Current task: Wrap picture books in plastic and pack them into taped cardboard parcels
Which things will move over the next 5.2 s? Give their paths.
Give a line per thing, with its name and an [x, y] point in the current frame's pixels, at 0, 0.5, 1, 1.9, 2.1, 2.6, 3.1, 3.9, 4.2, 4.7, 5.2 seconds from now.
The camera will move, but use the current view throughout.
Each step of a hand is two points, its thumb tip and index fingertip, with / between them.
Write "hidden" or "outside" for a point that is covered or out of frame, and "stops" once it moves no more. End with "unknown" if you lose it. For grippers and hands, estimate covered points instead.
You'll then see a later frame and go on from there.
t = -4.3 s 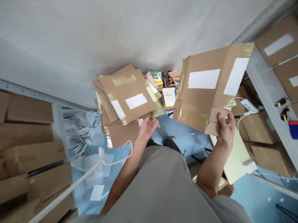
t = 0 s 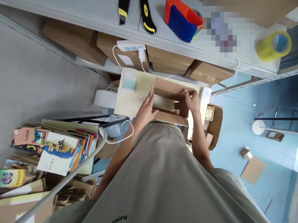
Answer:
small cardboard parcel box with white labels: [170, 103] [172, 108] [177, 107] [177, 105] [178, 103] [164, 95] [165, 99] stops
blue and orange tape dispenser: [183, 20] [183, 20] [183, 20] [183, 20] [183, 20] [183, 20] [183, 20] [180, 27] [169, 90] [166, 96] [165, 105]
left hand: [157, 110]/[154, 94] [167, 120]/[169, 110] [164, 111]/[159, 100] [167, 103]/[168, 101] [164, 100]/[166, 96] [149, 92]/[150, 94] [152, 97]/[151, 91] [156, 74]/[151, 92] [163, 102]/[159, 102] [163, 107]/[159, 107] [158, 94]/[157, 97]
right hand: [184, 89]/[187, 93] [190, 100]/[188, 102] [192, 104]/[190, 102] [190, 105]/[185, 106] [190, 103]/[185, 105] [178, 97]/[175, 96] [176, 100]/[182, 98] [175, 43]/[179, 42] [165, 98]/[165, 95] [162, 103]/[162, 101] [166, 113]/[169, 110]

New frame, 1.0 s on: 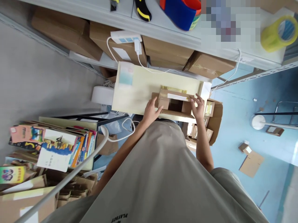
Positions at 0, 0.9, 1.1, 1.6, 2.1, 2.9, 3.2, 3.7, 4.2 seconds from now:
small cardboard parcel box with white labels: [175, 103] [175, 100] [176, 98] [162, 90] [163, 95] stops
blue and orange tape dispenser: [182, 12] [182, 12] [182, 12] [182, 12] [182, 12] [177, 14] [167, 84] [164, 91] [163, 101]
left hand: [162, 107]/[157, 96] [165, 99]/[166, 97] [162, 95]/[164, 91] [146, 87]/[147, 89] [150, 92]/[148, 86] [152, 66]/[146, 86] [160, 97]/[157, 97] [160, 102]/[157, 103] [154, 88]/[154, 92]
right hand: [191, 99]/[189, 97] [189, 100]/[183, 101] [189, 98]/[183, 100] [176, 92]/[173, 91] [174, 96]/[181, 93] [171, 31]/[176, 31] [162, 92]/[162, 90] [159, 98]/[159, 96] [163, 108]/[167, 105]

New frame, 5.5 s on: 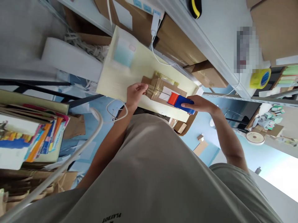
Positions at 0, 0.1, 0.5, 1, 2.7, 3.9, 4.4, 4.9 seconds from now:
small cardboard parcel box with white labels: [163, 92] [163, 92] [163, 92] [165, 92] [173, 95] [184, 102] [176, 99] [173, 98]
blue and orange tape dispenser: [181, 102] [179, 101] [175, 97] [175, 99] [188, 103] [225, 18] [224, 25] [224, 25]
left hand: [148, 84]/[145, 86] [148, 83]/[145, 85] [149, 81]/[146, 84] [156, 87]/[150, 76] [164, 107]/[164, 81] [202, 80]/[210, 56] unknown
right hand: [178, 106]/[185, 107] [177, 104]/[185, 107] [172, 99]/[179, 103] [172, 101]/[179, 105] [182, 105]/[182, 105] [221, 26]/[222, 25] [187, 95]/[189, 94] [184, 100]/[179, 98]

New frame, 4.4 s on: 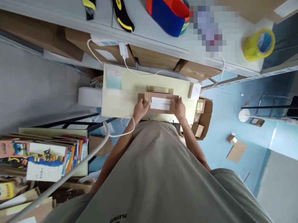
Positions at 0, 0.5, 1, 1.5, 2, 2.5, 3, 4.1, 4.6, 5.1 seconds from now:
small cardboard parcel box with white labels: [160, 103] [161, 103] [163, 92] [156, 98] [156, 95] [154, 98] [153, 96] [153, 97] [147, 96] [166, 91]
picture book in translucent white wrap: [114, 80] [114, 80] [114, 80] [114, 80] [114, 80] [114, 80] [114, 80] [112, 76] [123, 82] [143, 92]
right hand: [173, 95]/[180, 93] [174, 101]/[173, 100] [176, 110]/[179, 102] [173, 100]/[172, 101] [183, 101]/[173, 98] [164, 100]/[177, 91] [162, 87]/[166, 82] [156, 96]/[157, 96] [129, 91]/[132, 89] [152, 91]/[155, 98]

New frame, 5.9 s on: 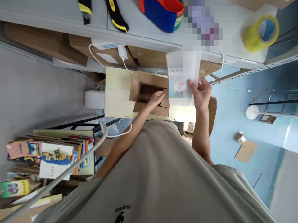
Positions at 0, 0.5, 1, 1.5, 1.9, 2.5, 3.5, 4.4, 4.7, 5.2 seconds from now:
small cardboard parcel box with white labels: [151, 95] [152, 97] [153, 96] [155, 96] [155, 96] [156, 95] [159, 94] [164, 96] stops
blue and orange tape dispenser: [162, 12] [162, 12] [162, 12] [162, 12] [162, 12] [162, 12] [162, 12] [157, 4] [159, 1] [157, 89]
picture book in translucent white wrap: [182, 78] [148, 93] [147, 94] [154, 94] [154, 94] [154, 94] hidden hidden hidden hidden
left hand: [166, 93]/[167, 93] [179, 116]/[181, 102] [150, 101]/[152, 95] [143, 101]/[142, 91] [147, 105]/[146, 94] [143, 92]/[135, 76] [142, 93]/[145, 92] [153, 47]/[154, 34] [148, 58]/[151, 55] [149, 102]/[148, 100]
right hand: [190, 80]/[190, 83] [155, 90]/[156, 90] [161, 94]/[157, 90] [168, 102]/[164, 97] [166, 97]/[167, 95] [170, 95]/[171, 94] [173, 98]/[173, 95] [163, 14]/[166, 2] [157, 13]/[164, 12] [150, 98]/[152, 94]

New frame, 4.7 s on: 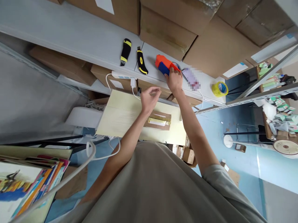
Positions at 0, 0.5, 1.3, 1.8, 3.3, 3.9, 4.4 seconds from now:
small cardboard parcel box with white labels: [158, 120] [158, 120] [158, 120] [158, 120] [158, 120] [156, 117] [165, 118]
blue and orange tape dispenser: [166, 66] [159, 112] [157, 125] [158, 129] [160, 119] [165, 121] [183, 127]
left hand: [158, 91]/[160, 90] [152, 121]/[151, 119] [155, 116]/[153, 116] [152, 123]/[150, 123] [145, 116]/[142, 115] stops
right hand: [165, 71]/[168, 70] [155, 118]/[154, 115] [155, 130]/[157, 129] [156, 131]/[162, 132] [154, 122]/[165, 122] [162, 125]/[167, 123] [180, 129]/[186, 129]

